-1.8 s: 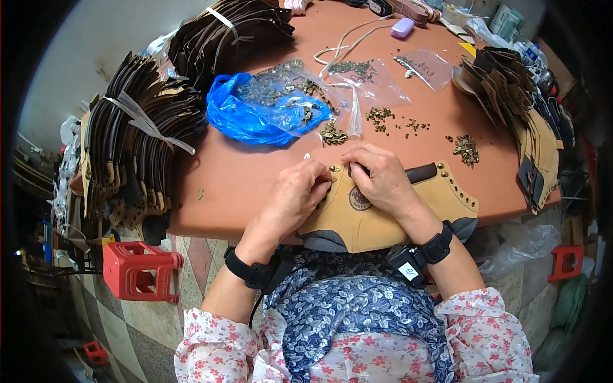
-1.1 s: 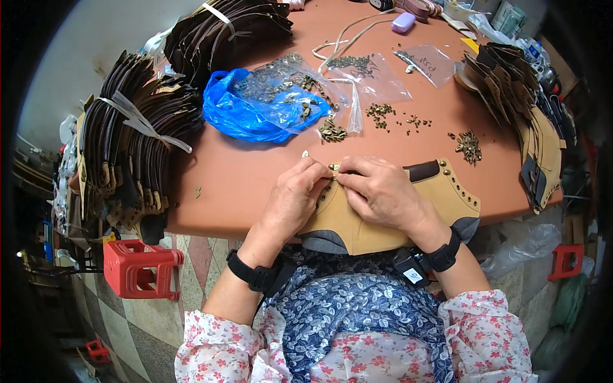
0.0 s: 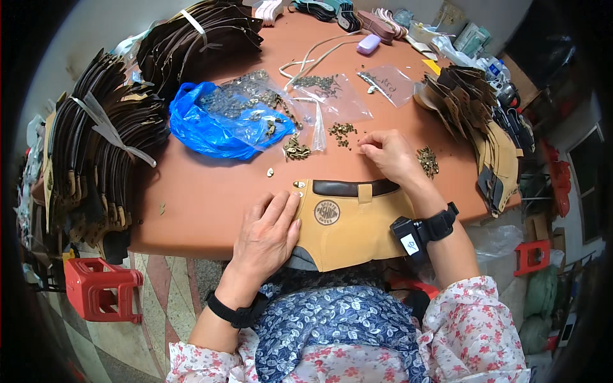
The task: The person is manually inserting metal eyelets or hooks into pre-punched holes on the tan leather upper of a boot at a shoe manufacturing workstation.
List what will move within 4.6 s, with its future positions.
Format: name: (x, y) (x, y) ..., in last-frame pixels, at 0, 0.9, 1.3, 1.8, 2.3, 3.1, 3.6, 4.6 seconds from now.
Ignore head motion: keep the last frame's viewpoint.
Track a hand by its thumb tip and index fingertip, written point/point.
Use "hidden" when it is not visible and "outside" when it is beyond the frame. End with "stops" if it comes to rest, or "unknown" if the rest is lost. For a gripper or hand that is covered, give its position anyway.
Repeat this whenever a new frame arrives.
tiny brass rivet: hidden hidden (350, 147) (351, 146) (344, 154) (303, 191) stops
right hand: (361, 146)/(360, 145) (357, 137)/(355, 133) (355, 146)/(356, 143) (354, 146)/(355, 143) (349, 155)/(349, 151) (307, 189)/(307, 185) stops

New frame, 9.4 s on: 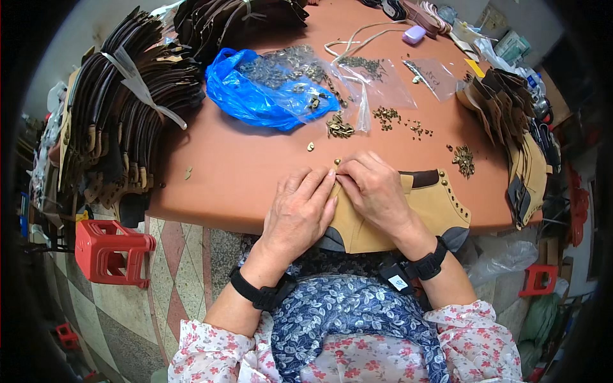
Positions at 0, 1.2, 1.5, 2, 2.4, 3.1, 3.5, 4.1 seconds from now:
right hand: (341, 176)/(344, 171) (354, 167)/(357, 164) (357, 173)/(357, 168) (354, 172)/(355, 168) (347, 172)/(349, 168) (345, 179)/(345, 174) (346, 185)/(345, 178) (391, 187)/(391, 169)

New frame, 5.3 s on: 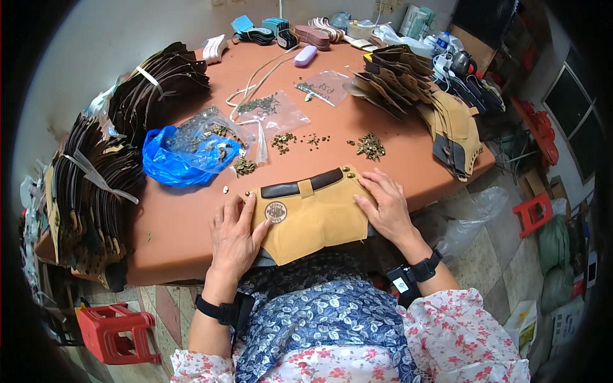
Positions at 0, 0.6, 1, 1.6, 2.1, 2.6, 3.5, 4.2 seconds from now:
right hand: (356, 199)/(362, 180) (353, 187)/(354, 169) (349, 178)/(352, 175) (355, 179)/(358, 172) (358, 175)/(359, 172) (346, 168)/(347, 166) (359, 168)/(357, 162) (349, 186)/(349, 169)

